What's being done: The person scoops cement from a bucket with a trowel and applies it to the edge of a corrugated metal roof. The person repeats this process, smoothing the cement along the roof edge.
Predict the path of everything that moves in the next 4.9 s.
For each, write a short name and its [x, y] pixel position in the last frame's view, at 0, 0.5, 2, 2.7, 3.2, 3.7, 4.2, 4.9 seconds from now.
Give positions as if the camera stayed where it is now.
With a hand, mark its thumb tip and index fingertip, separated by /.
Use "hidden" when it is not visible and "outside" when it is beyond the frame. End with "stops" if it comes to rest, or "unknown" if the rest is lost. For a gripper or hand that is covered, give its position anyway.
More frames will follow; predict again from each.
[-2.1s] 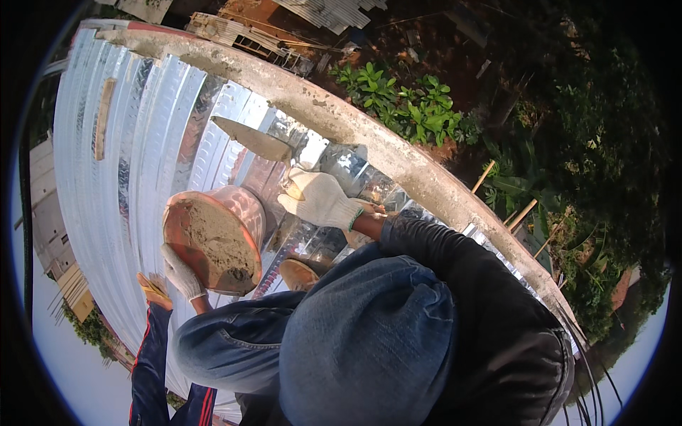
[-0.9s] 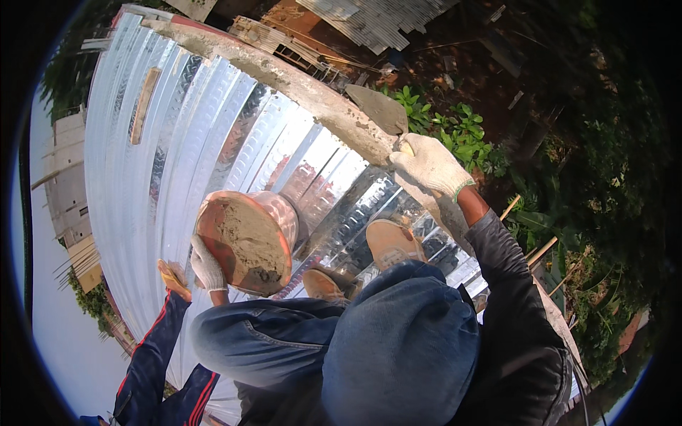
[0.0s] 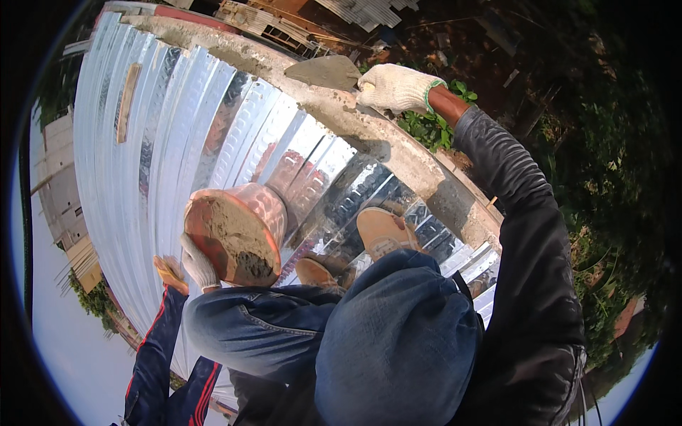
pointed steel trowel with wooden handle: [334, 73] [374, 111] [377, 162] [402, 134] [445, 217] [462, 223] [477, 249] [475, 251]
orange bucket of cement: [235, 235] [233, 235] [231, 234] [227, 231] [221, 229] [218, 227] [214, 225] [233, 221]
left hand: [182, 235]/[200, 242] [181, 238]/[199, 240] [173, 242]/[189, 244] [171, 240]/[187, 242] [167, 236]/[183, 239] [168, 228]/[183, 231] [169, 219]/[184, 222] [181, 225]/[199, 222]
right hand: [363, 99]/[378, 96] [403, 146]/[414, 149] [388, 206]/[393, 200] [421, 196]/[427, 184] [463, 258]/[467, 249] [453, 274]/[458, 270] [463, 285]/[471, 289] [468, 282]/[474, 284]

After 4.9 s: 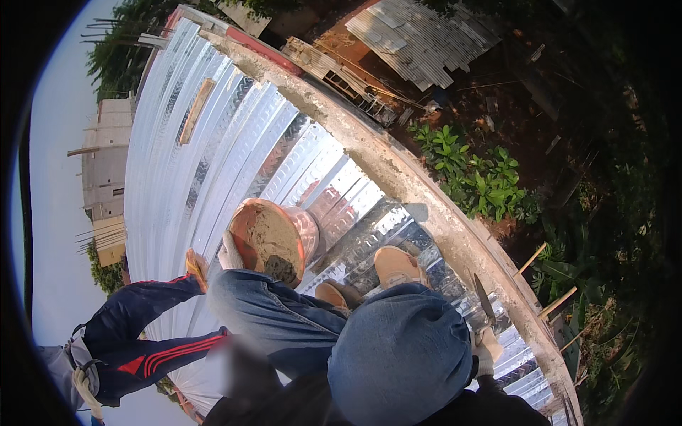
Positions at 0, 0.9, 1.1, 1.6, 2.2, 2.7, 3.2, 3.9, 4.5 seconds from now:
pointed steel trowel with wooden handle: [485, 301] [483, 304] [486, 301] [493, 260] [496, 174] [240, 176] [189, 164] [223, 186] [155, 113]
orange bucket of cement: [271, 242] [270, 248] [275, 246] [281, 247] [271, 249] [260, 256] [253, 263] [247, 252] [169, 165]
left hand: [225, 233]/[241, 236] [226, 239]/[235, 245] [228, 239]/[234, 246] [241, 237]/[249, 240] [249, 237]/[258, 245] [248, 243]/[260, 250] [246, 252]/[258, 257] [249, 269]/[258, 265] [163, 193]/[173, 198]
right hand: [475, 331]/[480, 334] [481, 319]/[486, 322] [482, 310]/[488, 314] [492, 295]/[498, 299] [465, 232]/[475, 233] [269, 229]/[287, 214] [220, 200]/[233, 178] [242, 213]/[251, 211] [165, 134]/[176, 129]

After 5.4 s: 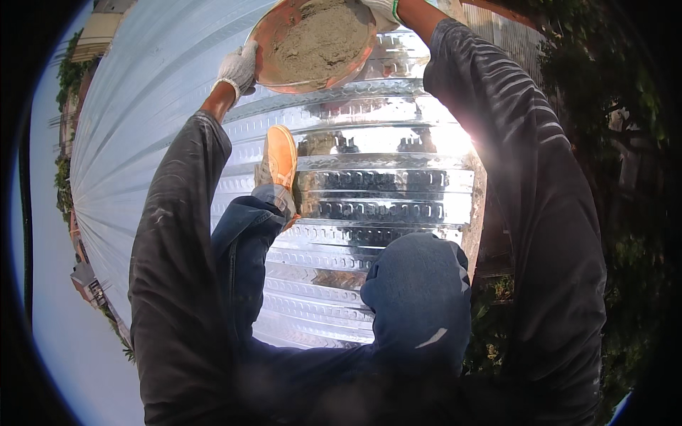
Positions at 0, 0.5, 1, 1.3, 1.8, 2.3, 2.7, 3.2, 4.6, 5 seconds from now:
pointed steel trowel with wooden handle: outside outside [551, 235] [567, 99] outside outside [351, 15] [397, 39] [396, 55] [380, 69]
orange bucket of cement: [313, 40] [311, 34] [311, 34] [311, 34] [311, 34] [311, 34] [310, 29] [344, 4] [342, 6] outside
short wooden plank: outside outside outside outside [342, 2] [265, 2] outside stops
left hand: [257, 41]/[259, 58] [269, 26]/[240, 39] outside outside [384, 1]/[390, 1] [275, 1]/[276, 9] [246, 32]/[263, 48] [315, 4]/outside outside outside
right hand: outside [410, 22]/[424, 34] [525, 235]/[517, 240] [516, 131]/[511, 145] outside/[423, 12] [385, 15]/[397, 29] [402, 54]/[418, 42] [428, 87]/[450, 86] [403, 81]/[419, 88] [383, 78]/[399, 90]

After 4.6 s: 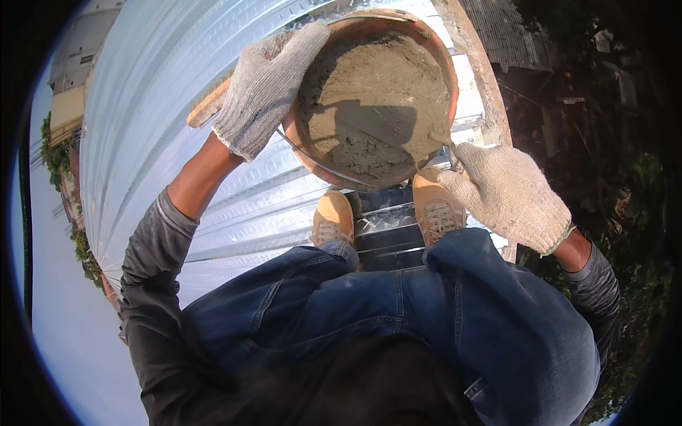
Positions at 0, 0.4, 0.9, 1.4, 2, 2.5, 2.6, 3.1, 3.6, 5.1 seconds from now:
pointed steel trowel with wooden handle: [435, 130] [424, 159] [459, 138] [502, 101] [488, 131] [483, 119] [488, 127] [481, 123] [439, 110] [483, 131]
orange bucket of cement: [371, 100] [380, 96] [379, 84] [323, 82] [315, 81] [320, 82] [319, 82] [355, 78] [425, 72] [465, 78]
left hand: [318, 40]/[315, 53] [329, 84]/[333, 31] [259, 36]/[271, 47] [232, 52]/[242, 72] [230, 52]/[237, 71] [231, 52]/[241, 70] [230, 52]/[239, 71] [251, 41]/[258, 53] [350, 9]/[333, 30] [303, 3]/[305, 21]
right hand: [451, 176]/[462, 164] [433, 181]/[444, 175] [508, 201]/[481, 185] [499, 148]/[501, 147] [476, 173]/[485, 163] [466, 159]/[477, 149] [474, 169]/[484, 160] [474, 181]/[482, 174] [477, 178]/[479, 158] [468, 178]/[473, 175]

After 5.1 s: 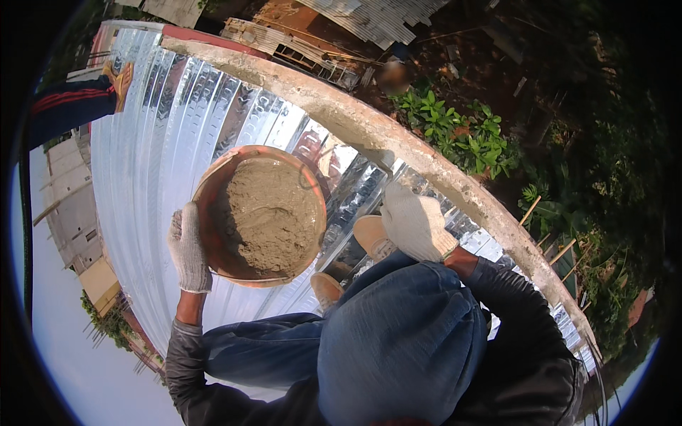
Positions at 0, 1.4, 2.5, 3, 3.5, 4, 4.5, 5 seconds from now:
pointed steel trowel with wooden handle: [375, 160] [405, 190] [374, 131] [374, 126] [428, 123] [407, 140] [406, 136] [404, 100]
right hand: [388, 209]/[394, 201] [414, 231]/[417, 240] [395, 182]/[402, 165] [392, 168]/[399, 156] [419, 177]/[432, 166] [422, 189]/[434, 182] [422, 181]/[434, 171] [399, 154]/[412, 146]

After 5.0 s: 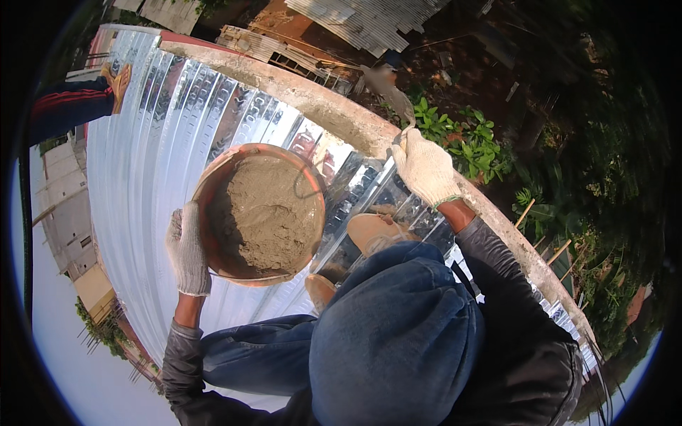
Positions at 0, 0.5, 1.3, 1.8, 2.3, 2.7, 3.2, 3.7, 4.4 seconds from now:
pointed steel trowel with wooden handle: [396, 101] [326, 102] [281, 81] [282, 83] [302, 83] [364, 135] [381, 188] [400, 177] [363, 149]
right hand: [393, 154]/[406, 146] [351, 132]/[360, 124] [306, 112]/[309, 109] [303, 115]/[309, 113] [325, 104]/[337, 97] [400, 178]/[407, 168] [423, 213]/[428, 201] [431, 220]/[440, 204] [377, 190]/[386, 183]

